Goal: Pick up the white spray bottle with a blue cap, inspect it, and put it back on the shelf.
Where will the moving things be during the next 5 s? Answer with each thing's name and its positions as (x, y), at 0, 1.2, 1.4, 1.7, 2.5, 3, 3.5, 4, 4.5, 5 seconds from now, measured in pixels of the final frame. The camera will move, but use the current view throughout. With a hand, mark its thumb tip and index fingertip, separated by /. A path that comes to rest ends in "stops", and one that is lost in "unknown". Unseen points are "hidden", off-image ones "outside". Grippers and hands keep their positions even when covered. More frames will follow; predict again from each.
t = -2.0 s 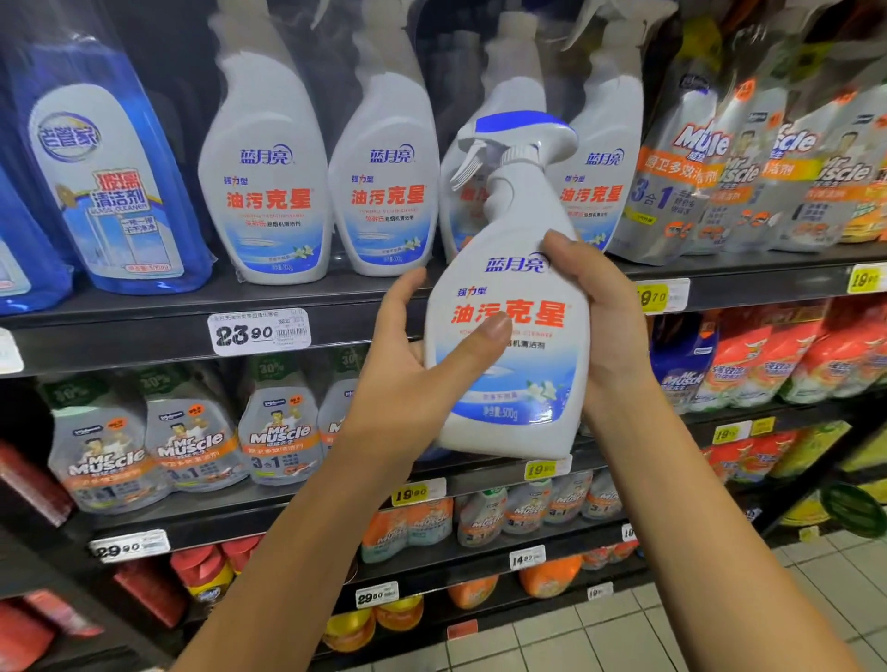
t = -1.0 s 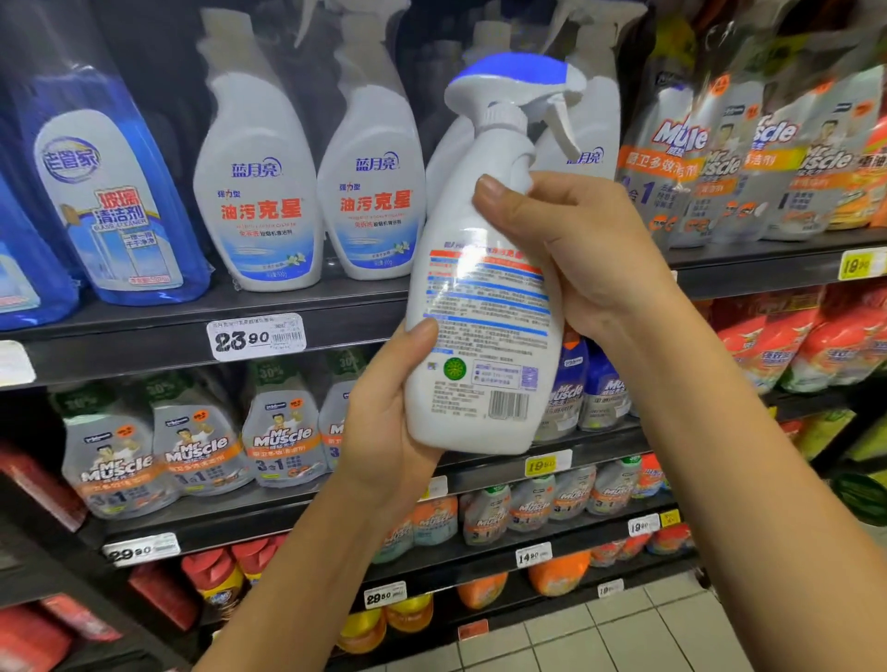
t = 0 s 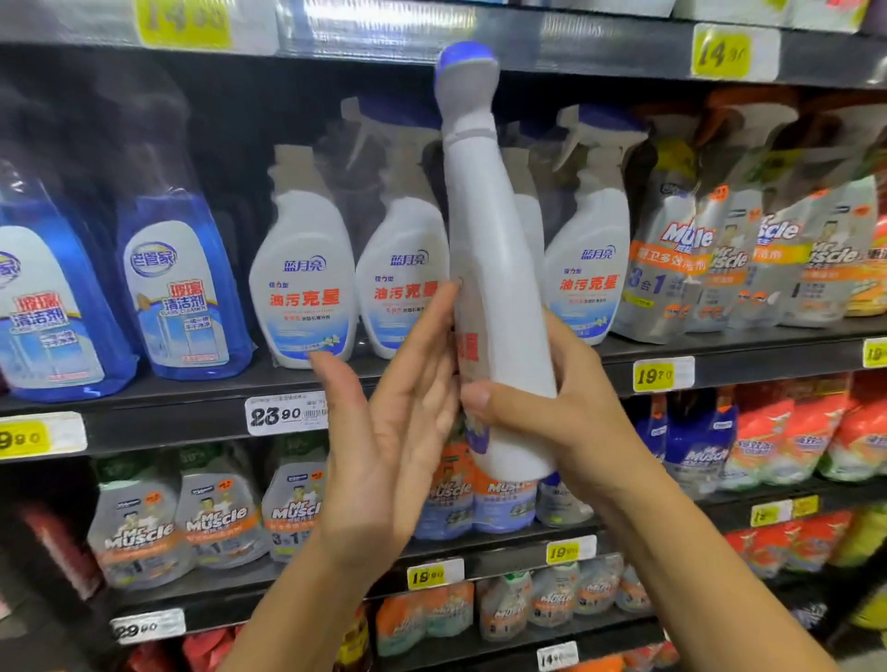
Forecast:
white spray bottle with blue cap: (499, 305) outside outside outside outside outside outside outside outside hidden
white spray bottle with blue cap: hidden outside outside outside outside outside outside outside (580, 185) (510, 455)
left hand: (370, 325)/(429, 275) outside outside outside outside outside outside outside (585, 233)/(539, 149) (505, 496)/(483, 421)
right hand: (471, 413)/(464, 307) outside outside outside outside outside outside outside (587, 170)/(597, 144) (513, 463)/(513, 411)

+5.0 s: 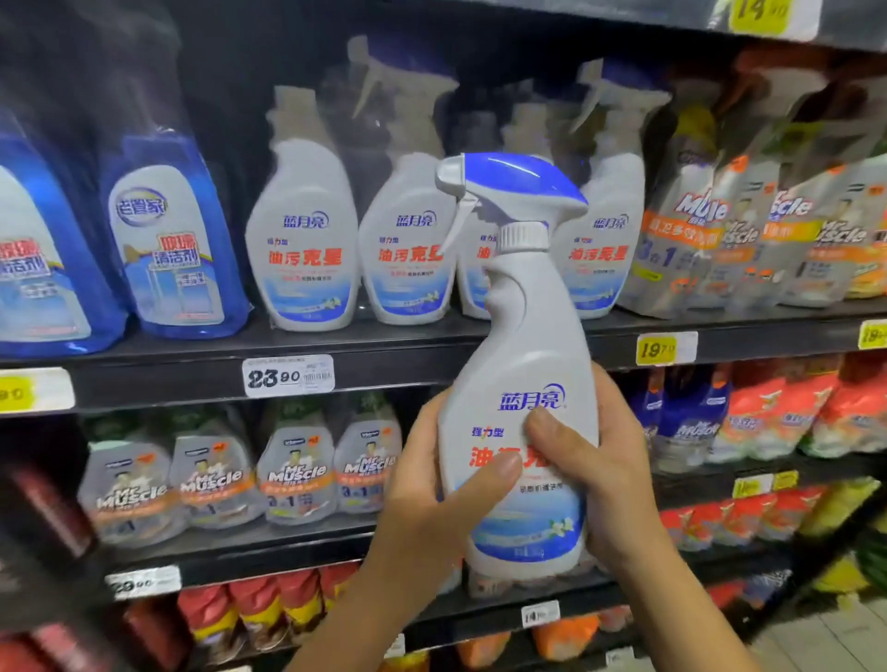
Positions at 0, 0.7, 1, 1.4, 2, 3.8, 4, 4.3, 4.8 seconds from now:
white spray bottle with blue cap: (521, 423) (469, 534) (480, 513) (504, 496) (507, 497) hidden (554, 357) (517, 337) (513, 364)
left hand: (517, 463)/(494, 388) (452, 346)/(459, 332) (481, 454)/(498, 391) (490, 473)/(493, 401) (498, 359)/(498, 316) (504, 373)/(508, 359) (556, 385)/(530, 336) (483, 384)/(483, 339) (518, 448)/(502, 383)
right hand: (525, 430)/(524, 379) (471, 563)/(478, 471) (471, 569)/(483, 485) (477, 535)/(493, 464) (507, 524)/(507, 467) unknown

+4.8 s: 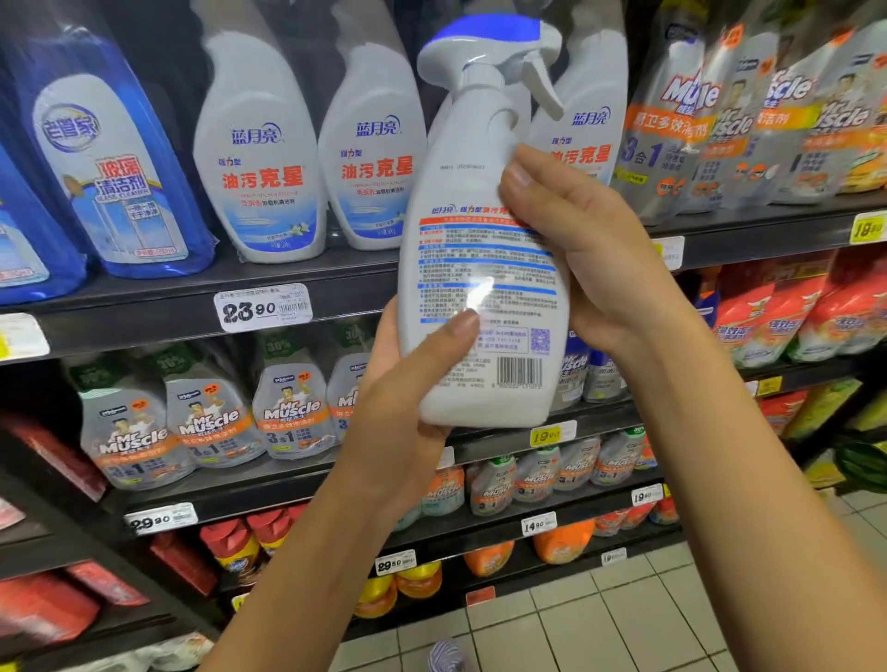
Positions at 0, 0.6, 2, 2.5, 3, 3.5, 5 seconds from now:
white spray bottle with blue cap: (482, 263) (476, 275) (481, 306) (519, 290) (536, 298) (488, 207) outside
left hand: (486, 342)/(472, 285) (496, 415)/(500, 328) (440, 272)/(497, 261) (474, 244)/(555, 255) (566, 397)/(530, 303) (482, 342)/(497, 246) outside
right hand: (502, 187)/(475, 166) (498, 286)/(502, 157) (504, 223)/(452, 236) (553, 223)/(508, 225) (549, 200)/(531, 209) (541, 190)/(562, 89) outside

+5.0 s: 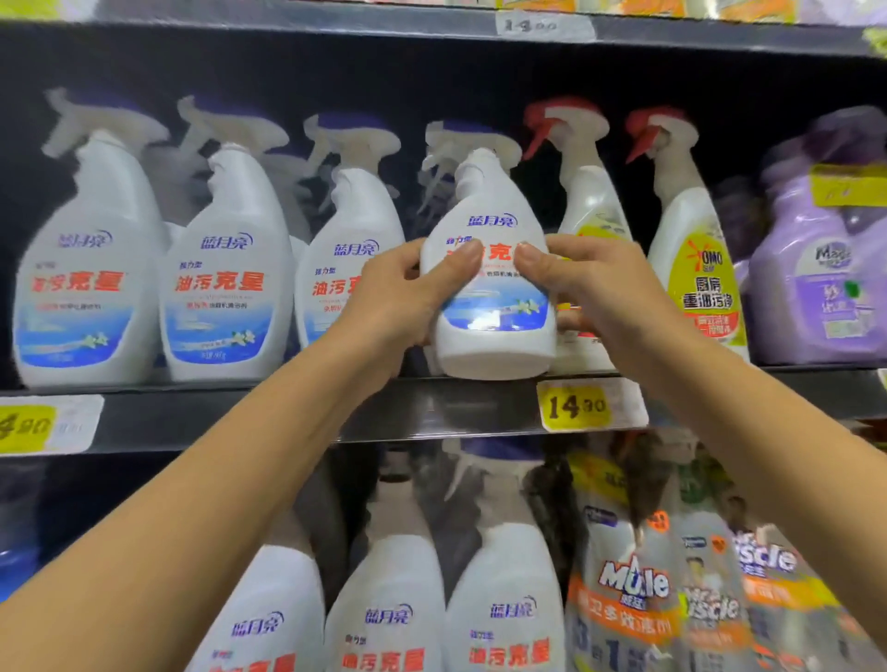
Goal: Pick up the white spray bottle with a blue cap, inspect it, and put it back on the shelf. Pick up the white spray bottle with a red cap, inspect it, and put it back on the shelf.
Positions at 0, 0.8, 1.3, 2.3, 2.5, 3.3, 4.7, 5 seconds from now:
white spray bottle with blue cap: (489, 263) (476, 270) (458, 274) (464, 275) (464, 275) (464, 275) hidden hidden
white spray bottle with red cap and yellow label: (593, 236) (593, 236) (593, 236) (598, 267) (607, 254) outside outside outside
left hand: (476, 246)/(474, 249) (473, 280)/(431, 216) (386, 309)/(355, 241) (372, 314)/(356, 270) (363, 300)/(361, 267) outside/(492, 613) outside outside
right hand: (510, 254)/(504, 254) (486, 291)/(510, 253) (461, 313)/(504, 255) (567, 261)/(603, 238) (578, 245)/(623, 214) (538, 571)/(536, 524) outside outside

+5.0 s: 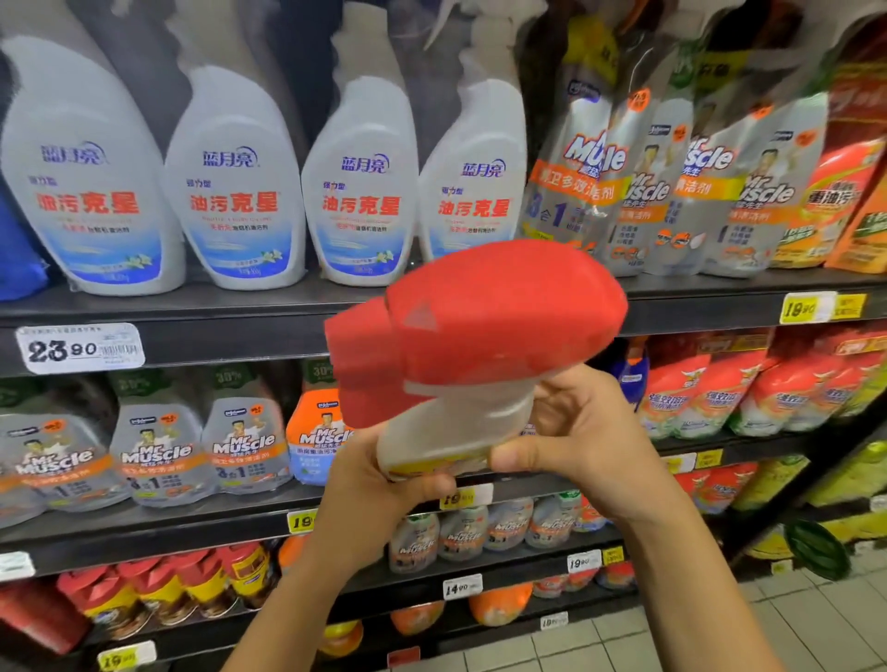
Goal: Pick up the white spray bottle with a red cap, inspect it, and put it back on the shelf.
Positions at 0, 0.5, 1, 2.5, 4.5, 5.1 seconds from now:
white spray bottle with red cap and yellow label: (457, 409) (442, 397) (448, 398) (575, 284) (591, 225) (562, 244)
left hand: (459, 490)/(442, 416) (425, 454)/(419, 406) (440, 472)/(429, 404) (636, 444)/(576, 305) (543, 280)/(585, 251) (586, 376)/(516, 223)
right hand: (475, 451)/(465, 354) (340, 508)/(397, 398) (540, 274)/(513, 275) (576, 130)/(637, 68) (592, 158)/(540, 158) (538, 244)/(588, 132)

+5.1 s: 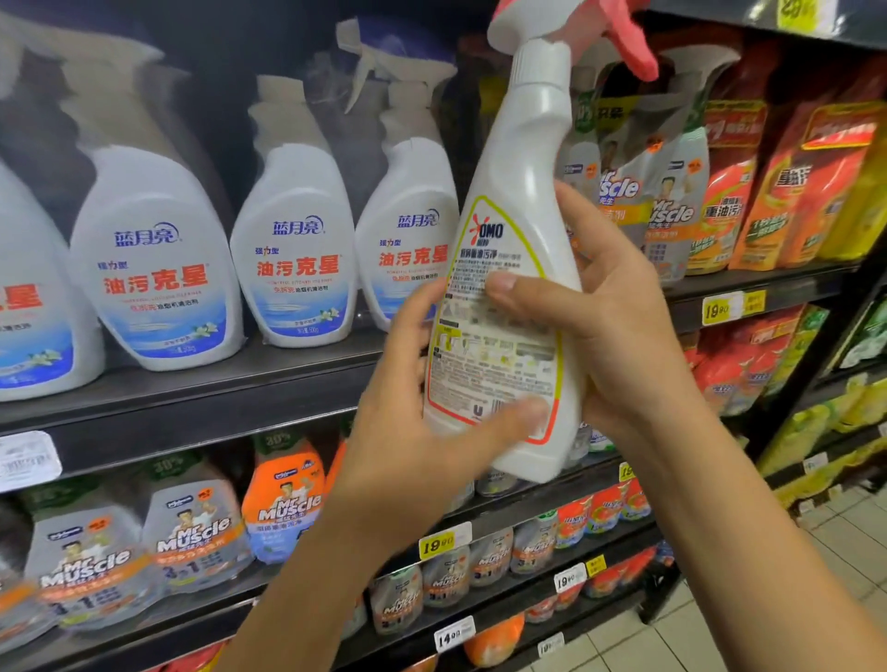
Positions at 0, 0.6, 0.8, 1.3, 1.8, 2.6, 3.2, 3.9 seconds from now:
white spray bottle with red cap and yellow label: (506, 298) (480, 246) (508, 170) outside outside outside outside outside
left hand: (549, 425)/(458, 278) (516, 371)/(505, 346) (506, 311)/(500, 223) outside outside outside outside outside
right hand: (483, 297)/(513, 185) (522, 290)/(510, 188) (547, 234)/(528, 151) outside outside outside outside outside

